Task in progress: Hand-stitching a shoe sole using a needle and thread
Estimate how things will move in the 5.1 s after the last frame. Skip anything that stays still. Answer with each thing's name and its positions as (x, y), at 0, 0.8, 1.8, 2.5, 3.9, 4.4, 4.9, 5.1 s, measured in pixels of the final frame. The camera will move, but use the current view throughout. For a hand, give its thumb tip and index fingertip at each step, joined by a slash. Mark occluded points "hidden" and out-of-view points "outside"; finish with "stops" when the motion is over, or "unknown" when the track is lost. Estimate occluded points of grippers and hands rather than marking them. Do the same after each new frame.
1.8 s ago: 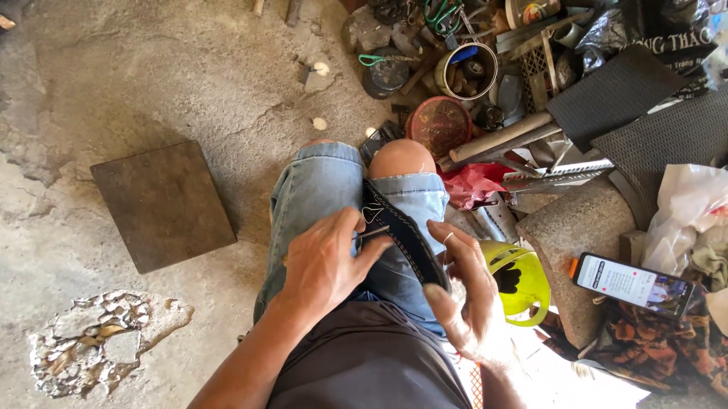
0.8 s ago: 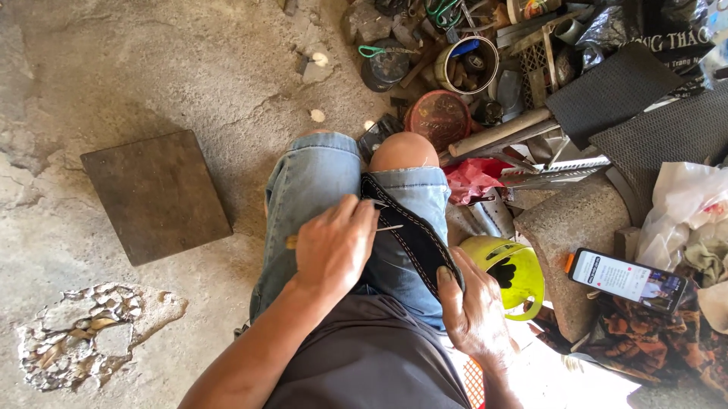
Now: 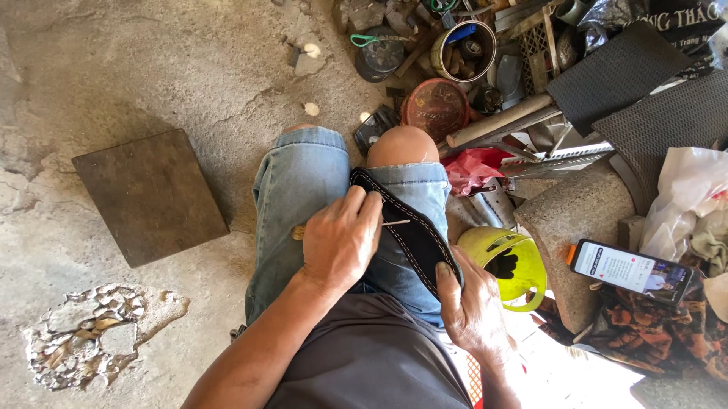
black shoe sole with white stitching: (409, 231) (406, 237) (408, 235) (432, 222) (413, 236) (419, 232) stops
stitching awl with wooden handle: (384, 224) (370, 246) (372, 243) (386, 225) (380, 215) (383, 213) stops
white thread: (375, 195) (453, 237) (389, 219) (393, 210) (374, 206) (379, 206) stops
left hand: (376, 203)/(371, 214) (389, 244)/(385, 248) (391, 231)/(391, 237) (371, 255)/(388, 227) (356, 248)/(374, 216) (358, 246)/(378, 212) stops
right hand: (446, 265)/(437, 273) (545, 270)/(529, 276) (404, 312)/(431, 243) (461, 235)/(447, 242) (423, 258)/(430, 223) (431, 251)/(403, 239) stops

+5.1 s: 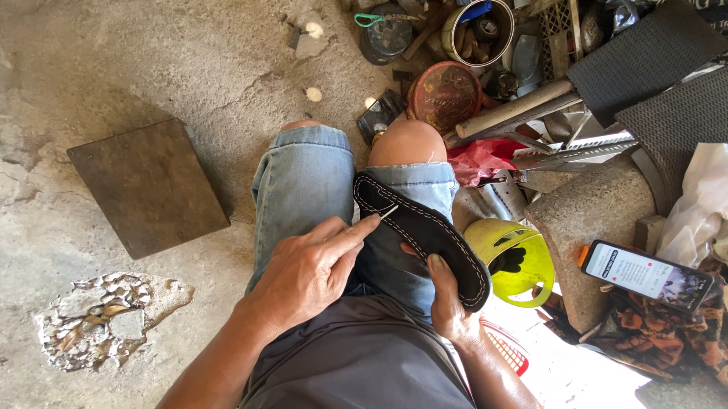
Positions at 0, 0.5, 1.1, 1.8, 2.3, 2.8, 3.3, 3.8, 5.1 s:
black shoe sole with white stitching: (423, 232) (409, 242) (401, 248) (381, 258) (383, 257) (355, 260) (378, 262) (403, 234) (411, 230)
stitching awl with wooden handle: (384, 214) (388, 209) (389, 209) (370, 215) (369, 213) (308, 221) (331, 237) (338, 234) (382, 230)
white thread: (379, 207) hidden hidden (386, 226) (381, 214) (362, 210) (370, 219) (362, 221) (372, 204)
left hand: (357, 249)/(378, 216) (354, 238)/(387, 207) (349, 232)/(386, 206) (355, 219)/(366, 216) (354, 216)/(368, 213) (342, 237)/(293, 246) (369, 262)/(323, 247) (356, 236)/(337, 238) (370, 217)/(369, 223)
right hand: (435, 254)/(405, 241) (416, 272)/(415, 220) (392, 292)/(409, 228) (392, 234)/(395, 226) (391, 230)/(384, 205) (393, 228)/(386, 198) (457, 298)/(453, 299) (436, 285)/(425, 233) (444, 270)/(441, 285)

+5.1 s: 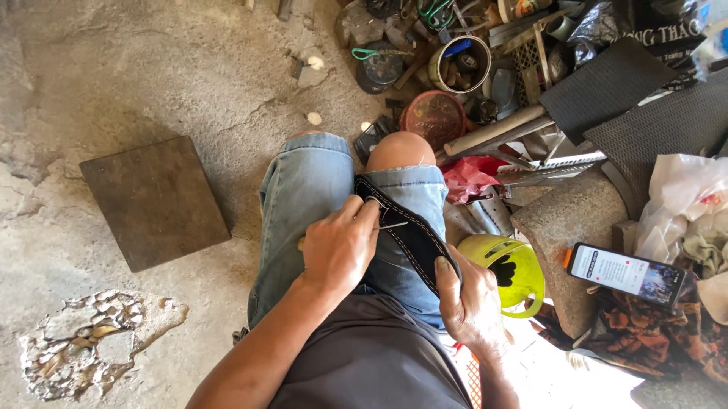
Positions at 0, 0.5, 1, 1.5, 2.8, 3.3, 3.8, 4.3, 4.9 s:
black shoe sole with white stitching: (409, 232) (407, 241) (405, 240) (412, 238) (423, 228) (415, 233) (410, 234) (399, 241) (385, 250)
stitching awl with wooden handle: (383, 227) (374, 246) (376, 245) (385, 244) (394, 213) (392, 215) (391, 212) (389, 213) (375, 214)
white thread: (374, 202) (442, 223) (386, 219) (392, 222) (384, 205) (382, 207) (425, 233) (416, 237) (389, 226)
left hand: (372, 216)/(372, 220) (382, 242)/(381, 235) (379, 242)/(386, 243) (373, 244)/(390, 239) (372, 240)/(394, 217) (361, 245)/(388, 216) (358, 239)/(391, 212) (356, 236)/(383, 210) (364, 212)/(366, 218)
right hand: (443, 260)/(440, 278) (516, 233)/(505, 244) (430, 328)/(430, 235) (418, 315)/(455, 287) (466, 240)/(445, 249) (443, 271)/(448, 231) (427, 280)/(421, 223) (432, 340)/(411, 235) (396, 239)/(399, 232)

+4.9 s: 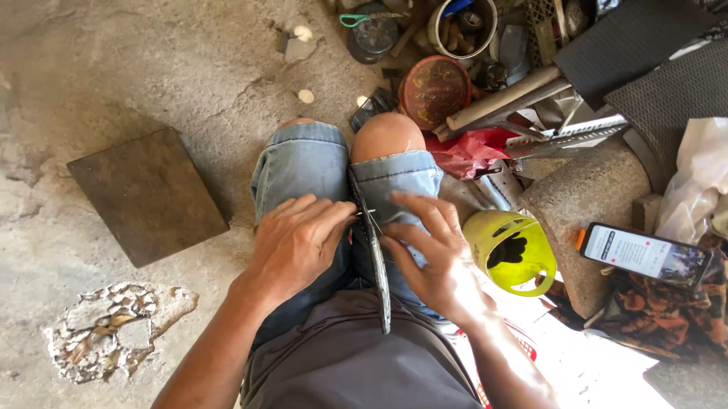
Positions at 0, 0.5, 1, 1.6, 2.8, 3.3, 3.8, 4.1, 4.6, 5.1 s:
black shoe sole with white stitching: (374, 250) (374, 248) (379, 243) (381, 246) (397, 229) (401, 227) (399, 232) (395, 233) (392, 239) (397, 234)
stitching awl with wooden handle: (361, 212) (361, 211) (333, 215) (337, 229) (370, 245) (380, 231) (364, 243) (361, 245) (379, 251) (379, 241)
white thread: (375, 225) (372, 213) (362, 209) (361, 209) (369, 222) (364, 201) (453, 219) (374, 213) (381, 220) (380, 215)
left hand: (348, 211)/(352, 216) (348, 209)/(353, 215) (352, 225)/(315, 235) (374, 251)/(329, 242) (380, 241)/(363, 265) (370, 217)/(365, 222) (374, 241)/(375, 239) (373, 239)/(379, 237) (382, 241)/(380, 240) (383, 232)/(383, 232)
right hand: (384, 239)/(386, 231) (382, 227)/(373, 205) (385, 221)/(380, 188) (448, 289)/(451, 296) (422, 258)/(431, 275) (431, 261)/(434, 274) (546, 229)/(527, 242) (473, 304)/(454, 248) (427, 319)/(417, 264) (412, 324)/(433, 256)

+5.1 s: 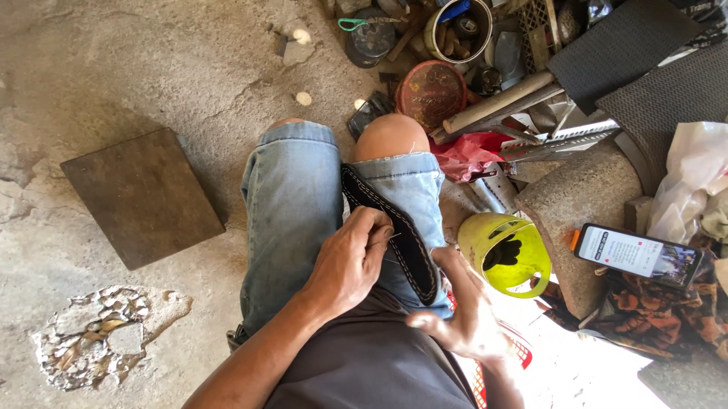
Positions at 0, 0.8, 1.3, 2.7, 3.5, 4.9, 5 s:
black shoe sole with white stitching: (398, 233) (415, 218) (415, 215) (376, 242) (377, 243) (402, 230) (400, 230)
stitching awl with wooden handle: (381, 240) (383, 211) (383, 207) (357, 212) (360, 212) (344, 240) (351, 233)
white thread: (382, 213) (381, 205) (380, 202) (405, 215) (376, 210) (364, 212) (363, 212)
left hand: (385, 231)/(385, 230) (358, 246)/(380, 221) (353, 242)/(377, 211) (333, 230)/(345, 223) (361, 218)/(350, 219) (339, 228)/(339, 209) (343, 224)/(341, 200)
right hand: (414, 322)/(434, 254) (435, 230)/(430, 239) (447, 230)/(435, 237) (463, 208)/(471, 200) (387, 216)/(379, 206) (429, 261)/(422, 220) (426, 262)/(421, 223)

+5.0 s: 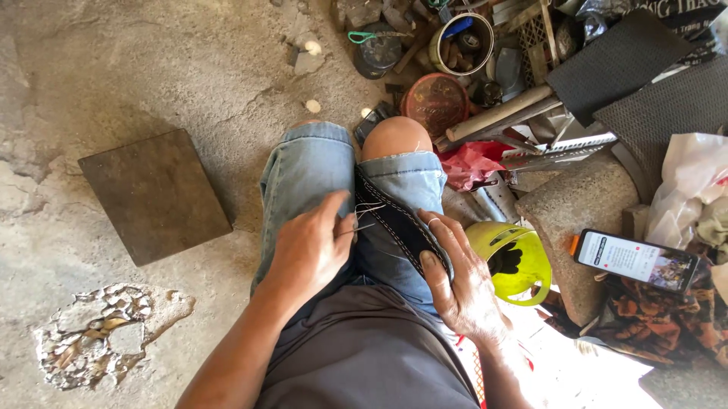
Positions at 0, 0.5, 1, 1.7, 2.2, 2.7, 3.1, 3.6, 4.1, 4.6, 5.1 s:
black shoe sole with white stitching: (404, 225) (400, 230) (398, 232) (408, 224) (403, 232) (401, 232) (403, 233) (412, 224) (420, 219) stops
stitching awl with wooden handle: (356, 229) (359, 254) (366, 276) (384, 233) (371, 247) (366, 245) (367, 244) (378, 229) (392, 217) (404, 208) (403, 208)
white thread: (369, 208) (378, 218) (375, 228) (383, 208) (452, 219) (383, 216) (387, 215) (390, 212) (399, 207) stops
left hand: (348, 220)/(347, 198) (393, 254)/(380, 268) (389, 271)/(375, 280) (375, 219)/(370, 224) (384, 240)/(381, 239) (383, 239)/(382, 242) (382, 236)/(384, 239) (380, 236)/(383, 225) (374, 249)/(389, 223) (384, 238)/(401, 213) (381, 238)/(401, 213)
right hand: (429, 255)/(424, 219) (418, 258)/(407, 222) (418, 260)/(406, 226) (437, 250)/(444, 275) (538, 216)/(524, 241) (424, 310)/(428, 232) (420, 318)/(454, 282) (441, 255)/(432, 241) (472, 242)/(459, 238) (472, 244)/(458, 245) (455, 229)/(441, 229)

